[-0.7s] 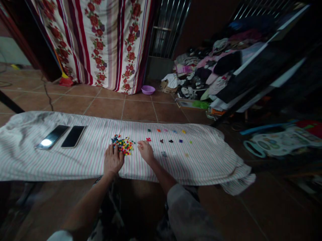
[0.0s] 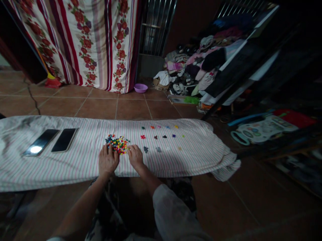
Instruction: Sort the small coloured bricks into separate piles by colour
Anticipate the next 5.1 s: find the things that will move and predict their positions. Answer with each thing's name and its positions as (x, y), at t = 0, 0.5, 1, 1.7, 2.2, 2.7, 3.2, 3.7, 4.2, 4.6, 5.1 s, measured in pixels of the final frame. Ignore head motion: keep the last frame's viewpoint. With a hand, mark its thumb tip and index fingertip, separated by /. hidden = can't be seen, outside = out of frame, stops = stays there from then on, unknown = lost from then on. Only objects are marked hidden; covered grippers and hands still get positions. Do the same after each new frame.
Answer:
small lime green brick: (128, 149) (131, 147) (133, 149) (165, 145) (185, 141) (186, 138) (184, 137) stops
left hand: (116, 153)/(113, 145) (116, 154)/(115, 151) (116, 153)/(114, 145) (116, 155)/(114, 145) (116, 155)/(115, 149) (115, 155)/(115, 154) (115, 156)/(114, 153) (115, 155)/(115, 151) (116, 156)/(115, 147) (114, 153)/(111, 146) (115, 154)/(114, 149)
right hand: (128, 150)/(126, 149) (132, 149)/(129, 147) (134, 152)/(131, 150) (165, 148)/(162, 145) (184, 142)/(183, 140) (186, 141)/(184, 138) (184, 139)/(181, 136) (184, 139)/(181, 135) (186, 140)/(183, 137) (166, 143)/(161, 140) (128, 155)/(126, 152)

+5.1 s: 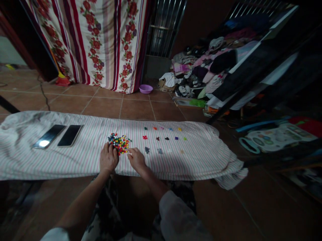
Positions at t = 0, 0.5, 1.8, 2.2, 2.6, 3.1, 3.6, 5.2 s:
small yellow brick: (127, 152) (127, 151) (131, 154) (133, 153) (134, 153) (150, 150) (184, 137) (181, 130)
right hand: (129, 155)/(127, 151) (127, 154)/(126, 153) (131, 156)/(130, 155) (132, 156)/(131, 153) (134, 155)/(132, 152) (150, 152)/(149, 150) (182, 138)/(180, 136) (184, 132)/(182, 131)

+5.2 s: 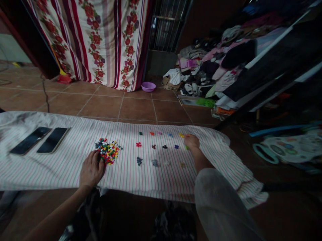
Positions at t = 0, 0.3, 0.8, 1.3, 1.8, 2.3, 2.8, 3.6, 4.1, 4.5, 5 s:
right hand: (187, 139)/(184, 137) (186, 137)/(183, 135) (154, 136)/(150, 134) (112, 148)/(109, 147) (110, 146)/(109, 146) (111, 147)/(110, 146) (110, 148)/(109, 146) (109, 151)/(108, 148) (108, 150)/(107, 148) (104, 150)/(106, 148) (107, 149)/(106, 149)

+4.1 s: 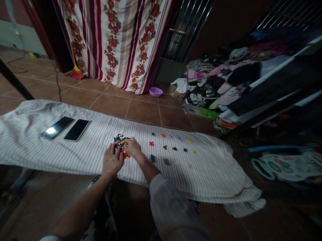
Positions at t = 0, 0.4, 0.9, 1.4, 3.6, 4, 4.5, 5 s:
small dark green brick: hidden hidden hidden (128, 142) (164, 141) (156, 135) stops
right hand: (125, 145)/(123, 143) (122, 144)/(123, 143) (124, 144)/(123, 144) (129, 144)/(126, 141) (163, 142)/(160, 140) (156, 136)/(154, 135) stops

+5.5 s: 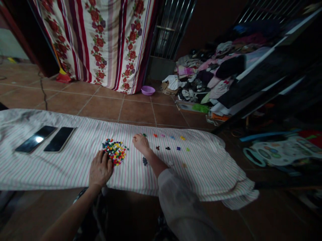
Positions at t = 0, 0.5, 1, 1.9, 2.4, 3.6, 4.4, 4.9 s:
small dark grey brick: hidden hidden hidden hidden hidden (119, 145) (135, 157) (147, 165)
right hand: (135, 139)/(133, 139) (114, 152)/(114, 152) (109, 160)/(113, 149) (122, 151)/(119, 147) (114, 150)/(112, 148) (120, 146)/(118, 145) unknown

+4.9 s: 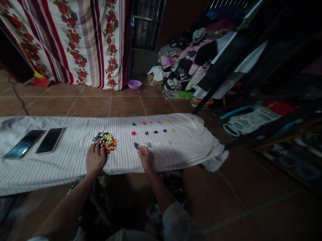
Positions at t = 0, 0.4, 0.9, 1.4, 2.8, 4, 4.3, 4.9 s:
small dark green brick: hidden hidden hidden hidden (118, 140) (136, 124) stops
right hand: (140, 151)/(138, 148) (141, 149)/(139, 148) (141, 150)/(138, 147) (136, 151)/(132, 149) (121, 141)/(118, 140) (139, 125)/(135, 123) (139, 126)/(135, 123) (118, 134)/(115, 135)

